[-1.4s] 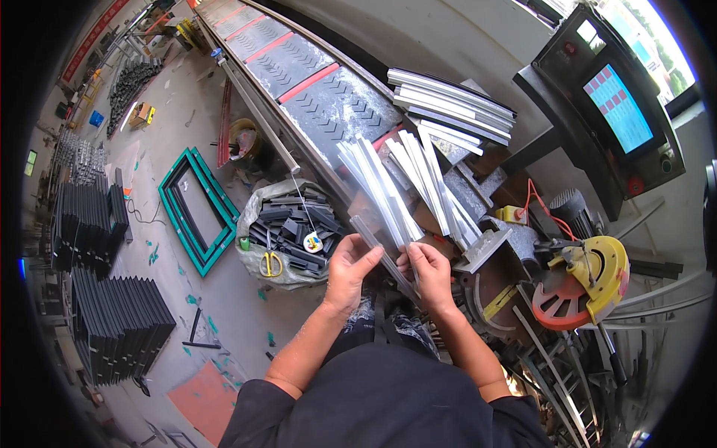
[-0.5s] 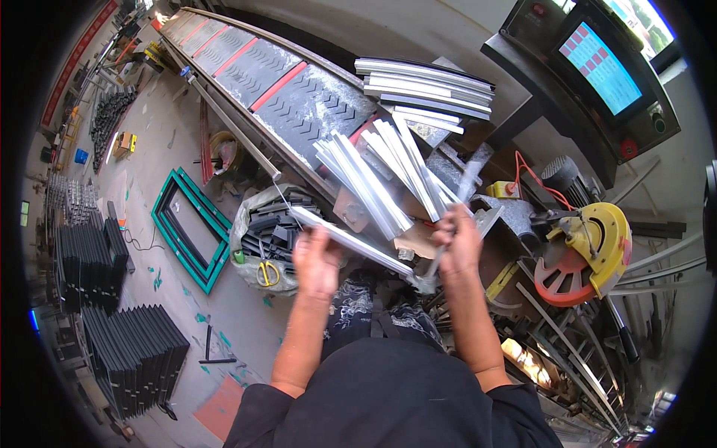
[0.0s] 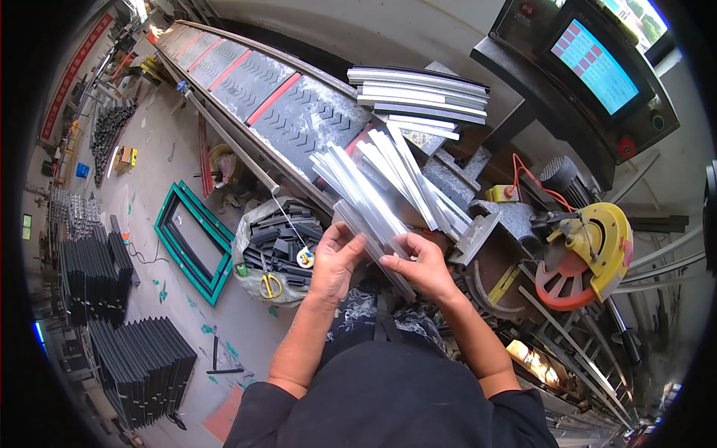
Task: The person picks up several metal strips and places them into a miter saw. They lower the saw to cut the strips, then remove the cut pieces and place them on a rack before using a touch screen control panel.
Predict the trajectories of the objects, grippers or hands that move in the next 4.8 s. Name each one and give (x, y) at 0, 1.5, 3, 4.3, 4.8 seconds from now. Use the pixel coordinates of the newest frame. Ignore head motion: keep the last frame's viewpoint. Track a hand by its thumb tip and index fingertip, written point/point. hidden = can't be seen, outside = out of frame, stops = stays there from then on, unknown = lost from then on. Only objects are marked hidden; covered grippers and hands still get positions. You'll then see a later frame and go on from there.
short aluminum strip: (367, 246) (404, 276) (392, 256) (300, 143) (311, 150)
short aluminum strip: (387, 241) (445, 283) (402, 255) (304, 147) (314, 154)
left hand: (359, 236)/(355, 224) (408, 270)/(406, 249) (388, 234)/(389, 234) (284, 148)/(275, 139) (411, 298)/(417, 294)
right hand: (384, 259)/(390, 249) (444, 283)/(440, 272) (398, 264)/(401, 254) (465, 320)/(464, 320) (541, 303)/(544, 304)

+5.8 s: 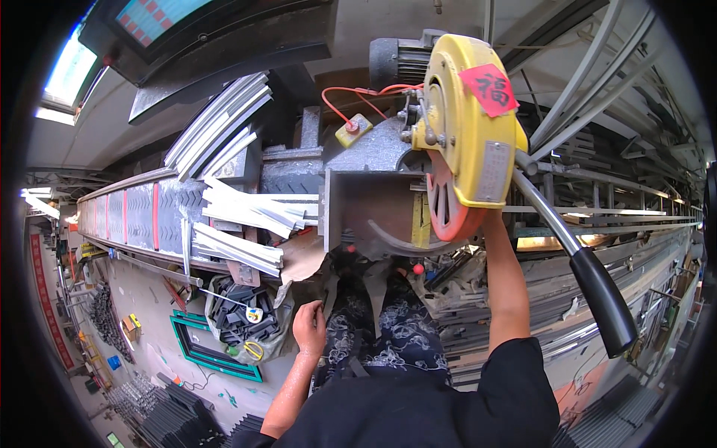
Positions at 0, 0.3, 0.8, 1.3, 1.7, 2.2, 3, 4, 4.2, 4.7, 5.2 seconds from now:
pair of short aluminum strips: hidden (409, 200) (385, 187) (382, 188) (380, 187) (380, 189) (384, 188) (389, 189) (387, 191) (383, 202) (386, 211)
left hand: (319, 311)/(320, 305) (315, 316)/(315, 311) (306, 316)/(306, 312) (300, 316)/(301, 312) (298, 316)/(299, 311) (301, 313)/(301, 309) (305, 310)/(305, 306) (328, 296)/(309, 279) (329, 296)/(312, 281) (335, 296)/(324, 281) (358, 274)/(357, 265)
right hand: (475, 189)/(481, 187) (460, 196)/(464, 190) (406, 191)/(415, 189) (397, 182)/(403, 183) (398, 178)/(405, 179) (399, 183)/(401, 184) (407, 191)/(421, 191) (410, 189)/(420, 186) (411, 192)/(425, 189) (407, 211)/(417, 206) (410, 225)/(415, 224)

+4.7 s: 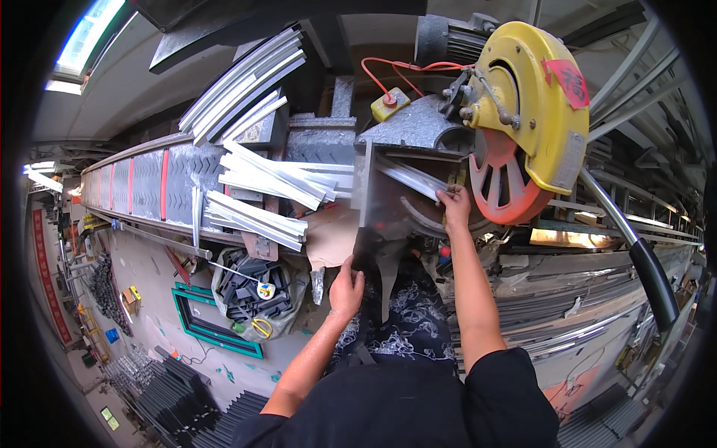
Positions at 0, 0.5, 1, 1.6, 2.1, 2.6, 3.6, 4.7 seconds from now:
pair of short aluminum strips: (414, 180) (416, 189) (415, 237) (391, 253) (377, 255) (351, 253) (338, 247) (244, 252)
left hand: (360, 274)/(350, 258) (388, 253)/(387, 243) (424, 231)/(425, 236) (398, 261)/(410, 247) (377, 275)/(375, 256) (347, 264)/(349, 244) (334, 255)/(332, 229) (237, 247)/(244, 238)
right hand: (439, 191)/(448, 188) (440, 206)/(444, 205) (448, 266)/(452, 265) (401, 289)/(403, 279) (394, 286)/(395, 280) (373, 287)/(374, 276) (377, 257)/(374, 255) (260, 286)/(243, 258)

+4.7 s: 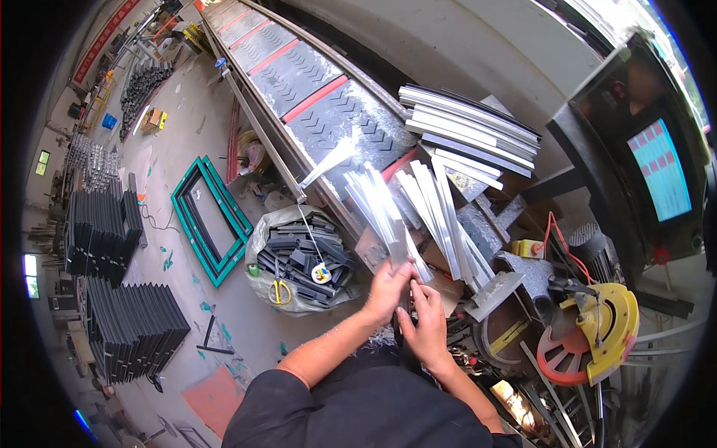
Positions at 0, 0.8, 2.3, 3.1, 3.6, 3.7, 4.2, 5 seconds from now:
pair of short aluminum strips: (401, 269) (339, 160) (339, 171) stops
short gray metal strip: hidden hidden (497, 306) (488, 318) (491, 276) (494, 256) (473, 238) (465, 238)
short silver metal strip: (466, 162) (466, 162) (466, 162) (471, 164) (485, 174) (482, 202) (470, 227) (465, 232)
left hand: (408, 265)/(411, 259) (331, 169)/(332, 163) (428, 303)/(433, 297) (458, 160)/(457, 160) (476, 184)/(474, 179) (480, 211)/(477, 208) (466, 241)/(465, 238) (460, 249)/(459, 242)
right hand: (403, 311)/(416, 283) (408, 328)/(410, 321) (494, 329)/(498, 332) (461, 345)/(465, 346) (461, 311)/(463, 311) (469, 291)/(469, 290) (462, 274)/(461, 274) (453, 279)/(450, 281)

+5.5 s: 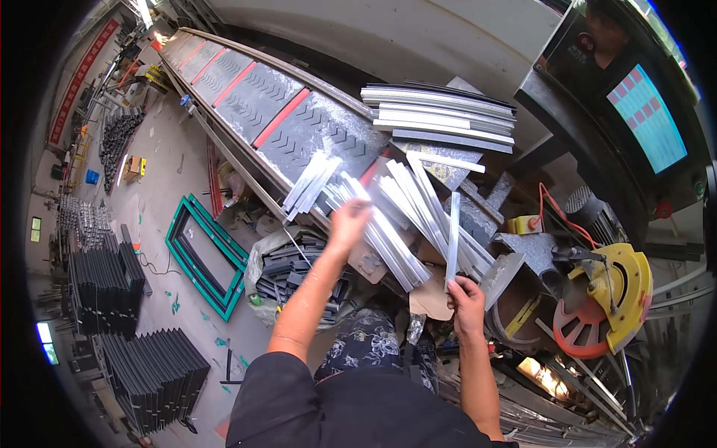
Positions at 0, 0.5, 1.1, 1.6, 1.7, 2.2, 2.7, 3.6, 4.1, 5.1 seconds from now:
short gray metal strip: (453, 241) (438, 268) (427, 293) (457, 361) (462, 376) (445, 391) (486, 366) hidden hidden hidden
short silver metal strip: (339, 197) (315, 169) (310, 178) (310, 178) (310, 178) hidden hidden hidden hidden hidden
long aluminum strip: hidden hidden (582, 365) (582, 365) (582, 365) (582, 365) (582, 365) (586, 366) (581, 361) (518, 311)
left hand: (372, 211)/(369, 204) (316, 183)/(308, 171) (431, 260)/(436, 262) (470, 338)/(471, 348) (475, 354)/(476, 363) (458, 368)/(456, 363) (457, 350)/(456, 348) (463, 346)/(461, 346) (471, 325)/(471, 325) (501, 290)/(500, 284)
right hand: (451, 283)/(448, 281) (432, 310)/(430, 309) (424, 319)/(427, 315) (452, 373)/(445, 378) (456, 385)/(448, 388) (439, 395)/(436, 392) (473, 374)/(476, 372) (539, 329)/(541, 327) (534, 323)/(537, 321) (536, 324)/(535, 320)

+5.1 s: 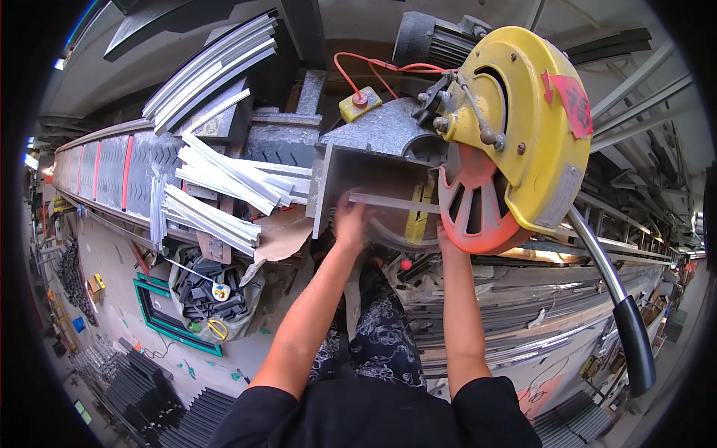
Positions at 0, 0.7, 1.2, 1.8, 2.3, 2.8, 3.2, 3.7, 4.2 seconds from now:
long aluminum strip: (420, 206) (409, 187) (410, 177) (408, 166) stops
left hand: (361, 197)/(360, 190) (356, 187)/(355, 189) (379, 179)/(382, 173) (374, 171)/(374, 171) (369, 171)/(371, 166) (366, 170)/(366, 168) (375, 178)/(377, 169) stops
right hand: (455, 209)/(453, 205) (436, 187)/(435, 179) (435, 177)/(430, 180) (443, 172)/(434, 175) (423, 173)/(419, 171) (479, 185)/(477, 182) (484, 189)/(481, 187) (481, 189)/(477, 186) (546, 208)/(542, 201)

